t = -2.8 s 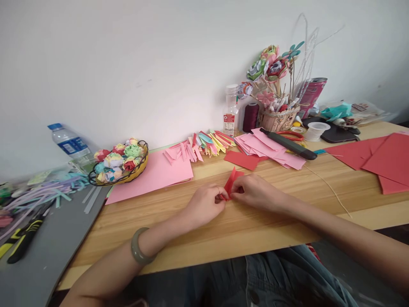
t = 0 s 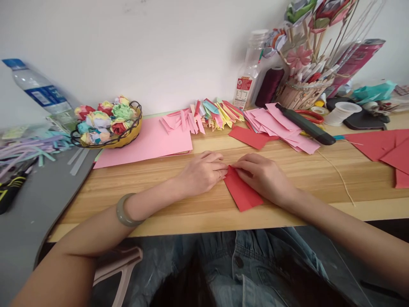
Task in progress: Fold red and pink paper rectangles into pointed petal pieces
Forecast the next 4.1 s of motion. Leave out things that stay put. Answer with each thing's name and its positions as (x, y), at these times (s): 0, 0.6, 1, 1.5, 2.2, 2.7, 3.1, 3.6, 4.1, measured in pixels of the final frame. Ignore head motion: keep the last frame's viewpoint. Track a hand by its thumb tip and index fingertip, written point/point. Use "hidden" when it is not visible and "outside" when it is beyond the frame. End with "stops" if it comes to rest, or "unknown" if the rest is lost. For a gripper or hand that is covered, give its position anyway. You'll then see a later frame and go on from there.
red paper folded into a pointed petal: (243, 189) (242, 192) (242, 192) (239, 190) (236, 169) (234, 167) (229, 166) stops
left hand: (229, 174)/(228, 174) (228, 172)/(230, 170) (225, 174)/(228, 175) (226, 173)/(229, 173) (226, 188)/(219, 191) (224, 189)/(216, 195) (225, 187)/(217, 193) (225, 187)/(220, 192) (227, 187)/(226, 186)
right hand: (238, 168)/(231, 169) (237, 175)/(231, 173) (240, 177)/(230, 174) (263, 195)/(250, 193) (240, 183)/(238, 187) (239, 177)/(239, 182) (234, 174)/(236, 177) stops

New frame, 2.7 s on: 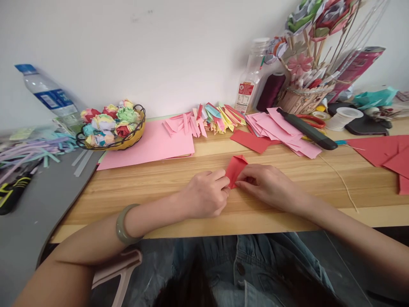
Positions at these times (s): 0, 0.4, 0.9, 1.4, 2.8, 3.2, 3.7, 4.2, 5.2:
red paper folded into a pointed petal: (235, 171) (230, 169) (230, 169) (230, 167) (243, 186) (241, 187) (239, 191) (240, 192) (232, 162)
left hand: (226, 192)/(218, 198) (226, 190)/(219, 196) (227, 191)/(222, 195) (229, 190)/(228, 190) (223, 177)/(228, 177) (225, 178)/(228, 177) (225, 176)/(230, 176) (225, 177)/(230, 177) (225, 172)/(220, 173)
right hand: (241, 181)/(241, 186) (236, 177)/(238, 181) (235, 176)/(240, 179) (235, 176)/(240, 179) (237, 166)/(234, 168) (238, 174)/(234, 175) (237, 175)/(234, 177) (237, 179)/(235, 180) (251, 175)/(242, 169)

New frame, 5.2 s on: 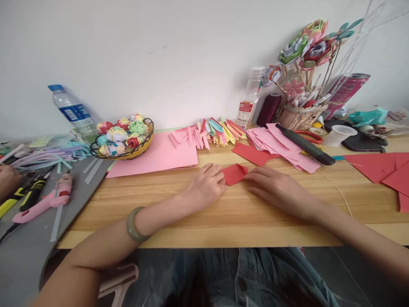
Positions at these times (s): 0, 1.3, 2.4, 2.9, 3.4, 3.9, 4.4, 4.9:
red paper folded into a pointed petal: (233, 174) (235, 169) (236, 170) (235, 170) (236, 173) (235, 179) (235, 184) (230, 189)
left hand: (226, 184)/(221, 184) (224, 173)/(224, 176) (223, 174)/(222, 177) (224, 174)/(222, 175) (228, 185)/(228, 183) (225, 187)/(227, 185) (228, 186)/(227, 180) (224, 185)/(229, 189)
right hand: (251, 187)/(243, 181) (247, 169)/(248, 174) (247, 168)/(248, 172) (247, 169)/(243, 173) (252, 187)/(241, 184) (261, 195)/(243, 191) (243, 212)/(231, 204) (249, 188)/(236, 183)

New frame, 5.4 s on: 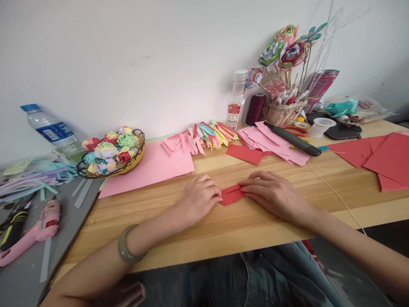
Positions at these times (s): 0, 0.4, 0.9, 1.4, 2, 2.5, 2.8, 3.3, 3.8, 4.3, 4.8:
left hand: (222, 198)/(219, 197) (220, 199)/(219, 201) (220, 207)/(221, 205) (219, 200)/(221, 204) (218, 196)/(217, 201) (213, 194)/(217, 192) (220, 196)/(225, 197) (224, 206)/(231, 197) (221, 204)/(227, 197) (220, 207)/(227, 197) (219, 209)/(226, 197)
right hand: (247, 192)/(242, 192) (247, 193)/(238, 190) (244, 197)/(238, 193) (243, 193)/(245, 196) (245, 191)/(247, 196) (245, 190)/(244, 191) (244, 189)/(240, 191) (242, 190)/(235, 190) (240, 189)/(236, 186) (246, 188)/(240, 188) (238, 232)/(227, 196)

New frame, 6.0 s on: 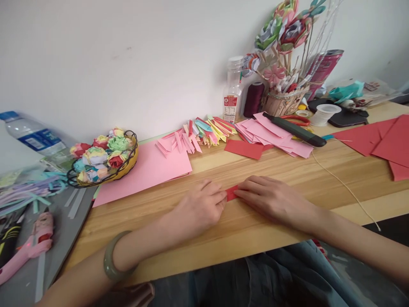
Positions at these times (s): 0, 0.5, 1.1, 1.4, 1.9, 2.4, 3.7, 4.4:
red paper folded into a pointed petal: (231, 193) (231, 191) (230, 191) (232, 190) (235, 189) (230, 189) (235, 193) (237, 181)
left hand: (223, 203)/(225, 201) (226, 194)/(224, 197) (218, 191)/(215, 192) (216, 193)/(217, 190) (218, 192)/(220, 190) (226, 194)/(229, 185) (223, 195)/(233, 196) (218, 185)/(218, 193)
right hand: (246, 199)/(234, 195) (239, 189)/(243, 192) (238, 183)/(243, 184) (242, 180)/(242, 183) (251, 179)/(244, 183) (239, 187)/(242, 189) (248, 194)/(251, 202) (253, 179)/(260, 189)

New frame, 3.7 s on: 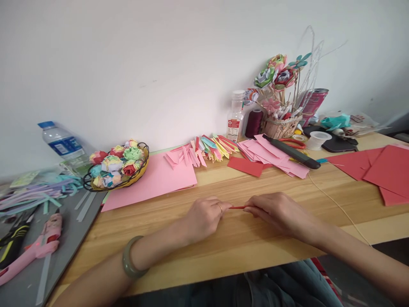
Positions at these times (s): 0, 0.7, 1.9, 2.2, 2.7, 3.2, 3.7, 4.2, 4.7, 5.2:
red paper folded into a pointed petal: (236, 207) (239, 196) (228, 142) stops
red paper rectangle: (245, 166) (245, 166) (245, 166) (244, 164) (230, 186) (231, 182) (228, 169) (240, 186) (238, 187) (239, 189)
left hand: (225, 208)/(235, 209) (221, 198)/(220, 206) (219, 194)/(215, 202) (220, 196)/(216, 203) (225, 204)/(223, 194) (224, 198)/(223, 187) (218, 177)/(222, 174) (234, 196)/(233, 204) (230, 190)/(233, 200) (228, 193)/(228, 197)
right hand: (249, 208)/(252, 217) (253, 194)/(260, 204) (243, 138)/(239, 140) (245, 167)/(245, 165) (239, 193)/(231, 188) (242, 192)/(229, 188) (241, 172)/(239, 178) (261, 187)/(247, 194) (252, 186)/(255, 193) (249, 186)/(253, 190)

